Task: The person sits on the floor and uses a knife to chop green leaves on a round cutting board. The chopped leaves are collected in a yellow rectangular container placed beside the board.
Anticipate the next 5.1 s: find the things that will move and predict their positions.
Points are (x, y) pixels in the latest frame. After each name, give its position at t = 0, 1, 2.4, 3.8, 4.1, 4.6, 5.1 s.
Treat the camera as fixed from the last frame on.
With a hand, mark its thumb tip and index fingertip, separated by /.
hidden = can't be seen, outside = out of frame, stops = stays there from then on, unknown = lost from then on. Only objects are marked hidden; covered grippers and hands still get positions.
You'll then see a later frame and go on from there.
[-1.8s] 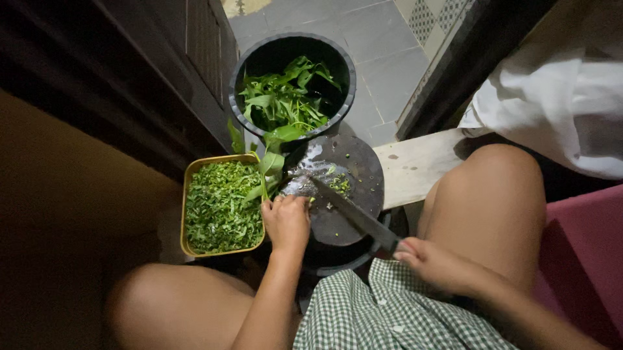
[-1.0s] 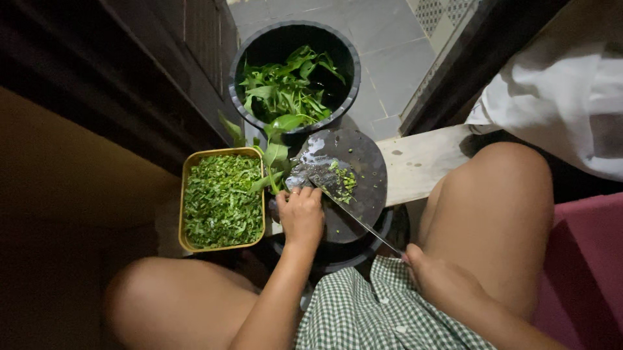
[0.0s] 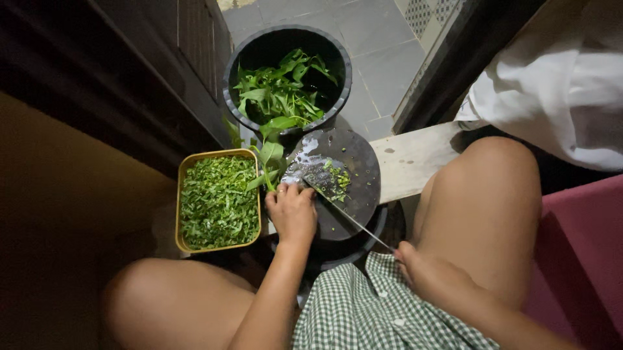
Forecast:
long kitchen knife with red handle: (360, 226) (374, 234) (358, 226) (370, 232) (355, 227) (371, 230) (359, 228)
right hand: (399, 267)/(407, 261) (419, 281)/(426, 280) (399, 260)/(409, 258) (413, 275)/(419, 266) (395, 263)/(406, 261) (424, 266)/(426, 291) (399, 256)/(403, 272)

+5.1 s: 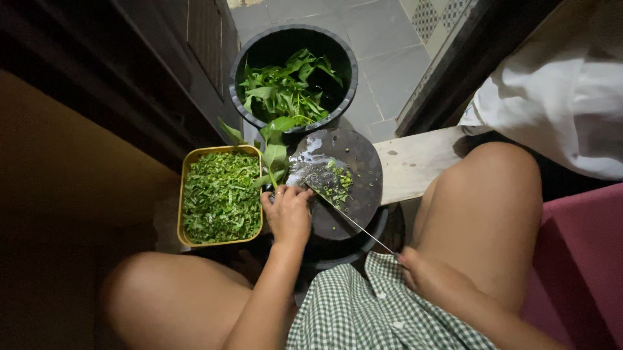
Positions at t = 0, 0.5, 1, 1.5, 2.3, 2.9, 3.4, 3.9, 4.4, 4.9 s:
long kitchen knife with red handle: (360, 228) (372, 231) (366, 229) (378, 230) (373, 233) (355, 224) (365, 230) (367, 229) (353, 225) (364, 231)
right hand: (399, 257)/(403, 273) (415, 277)/(426, 276) (411, 257)/(405, 273) (415, 277)/(421, 271) (416, 279)/(419, 277) (392, 261)/(400, 257) (404, 273)/(406, 263) (403, 269)/(409, 266) (390, 258)/(399, 260) (403, 271)/(412, 267)

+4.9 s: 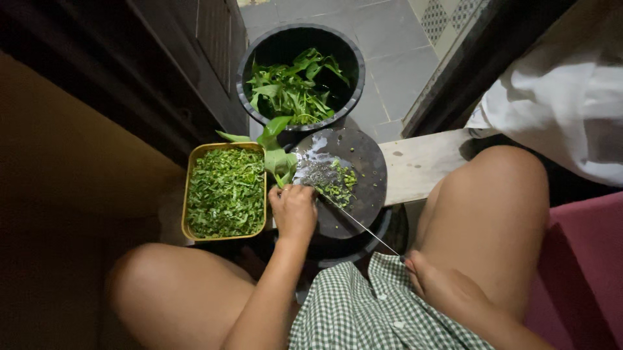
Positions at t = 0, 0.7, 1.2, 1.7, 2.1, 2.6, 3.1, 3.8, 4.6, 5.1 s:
left hand: (309, 200)/(311, 195) (305, 201)/(309, 193) (304, 194)/(307, 192) (308, 196)/(310, 192) (308, 196)/(309, 192) (308, 195)/(309, 192) (311, 196)/(310, 192) (309, 190)/(305, 188) (326, 188)/(323, 185) (322, 189)/(322, 185)
right hand: (407, 272)/(415, 268) (409, 277)/(418, 271) (403, 271)/(407, 260) (411, 277)/(417, 270) (401, 268)/(408, 265) (403, 262)/(408, 279) (417, 279)/(424, 276) (400, 273)/(404, 273) (399, 264)/(407, 266) (420, 280)/(427, 278)

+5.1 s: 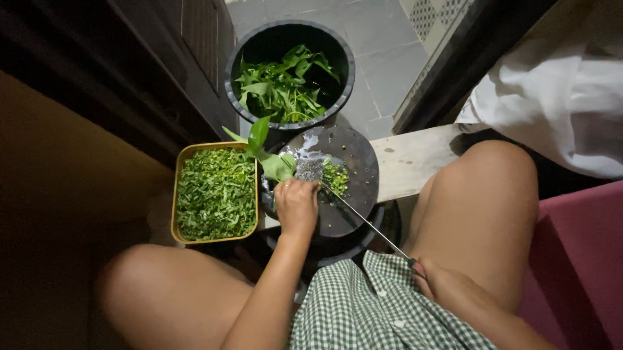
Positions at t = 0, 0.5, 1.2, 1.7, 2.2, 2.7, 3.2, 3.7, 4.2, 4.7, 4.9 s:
long kitchen knife with red handle: (373, 227) (363, 226) (358, 222) (366, 228) (374, 233) (352, 223) (365, 229) (365, 223) (359, 224) stops
bunch of leafy green stems: (277, 168) (278, 167) (276, 167) (276, 169) (277, 167) (276, 169) (269, 165) (254, 154) (177, 137) (253, 181) (255, 183)
left hand: (316, 189)/(315, 185) (314, 191)/(314, 185) (313, 190)/(312, 184) (313, 191)/(312, 186) (312, 193)/(311, 187) (310, 190)/(309, 187) (300, 186)/(293, 187) (277, 163)/(269, 159) (220, 136)/(210, 133) (309, 187)/(303, 188) (308, 189)/(308, 188)
right hand: (417, 277)/(424, 274) (400, 269)/(406, 266) (395, 268)/(401, 262) (402, 272)/(407, 264) (413, 279)/(416, 276) (390, 260)/(397, 270) (401, 274)/(404, 276) (400, 270)/(409, 277) (393, 270)/(404, 276) (392, 265)/(400, 268) (391, 264)/(401, 264)

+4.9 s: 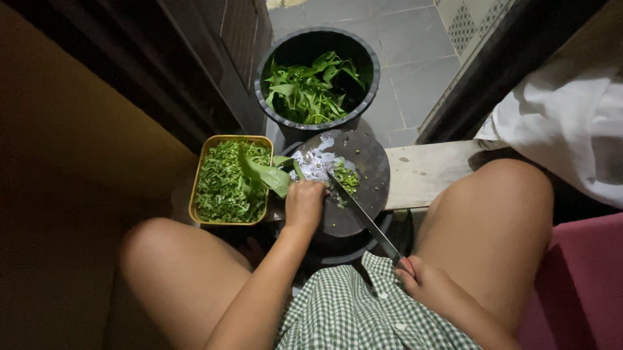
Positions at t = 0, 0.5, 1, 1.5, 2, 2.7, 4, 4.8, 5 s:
long kitchen knife with red handle: (370, 225) (367, 223) (356, 219) (378, 235) (362, 225) (360, 223) (376, 234) (374, 233) (366, 230)
right hand: (398, 270)/(408, 272) (399, 267)/(409, 267) (386, 264)/(396, 261) (420, 282)/(425, 292) (398, 270)/(406, 276) (395, 271)/(404, 268) (412, 282)/(423, 280) (415, 283)/(424, 280) (406, 267)/(414, 288)

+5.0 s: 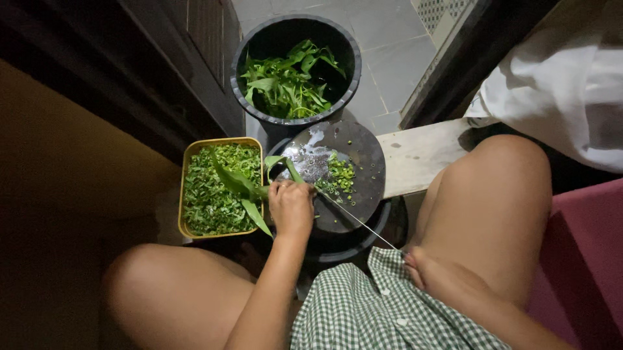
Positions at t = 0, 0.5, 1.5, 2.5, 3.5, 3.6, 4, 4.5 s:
long kitchen knife with red handle: (366, 226) (378, 232) (368, 227) (358, 216) (367, 230) (365, 227) (363, 217) (357, 211)
left hand: (306, 190)/(310, 190) (313, 193)/(308, 191) (306, 190)/(305, 191) (305, 180)/(300, 178) (308, 181)/(299, 174) (305, 179)/(300, 174) (300, 183)/(301, 183) (307, 178)/(309, 176)
right hand: (410, 260)/(421, 281) (428, 280)/(437, 281) (414, 275)/(420, 268) (388, 262)/(399, 262) (403, 276)/(416, 278) (404, 273)/(412, 277) (400, 262)/(409, 264) (389, 252)/(397, 252)

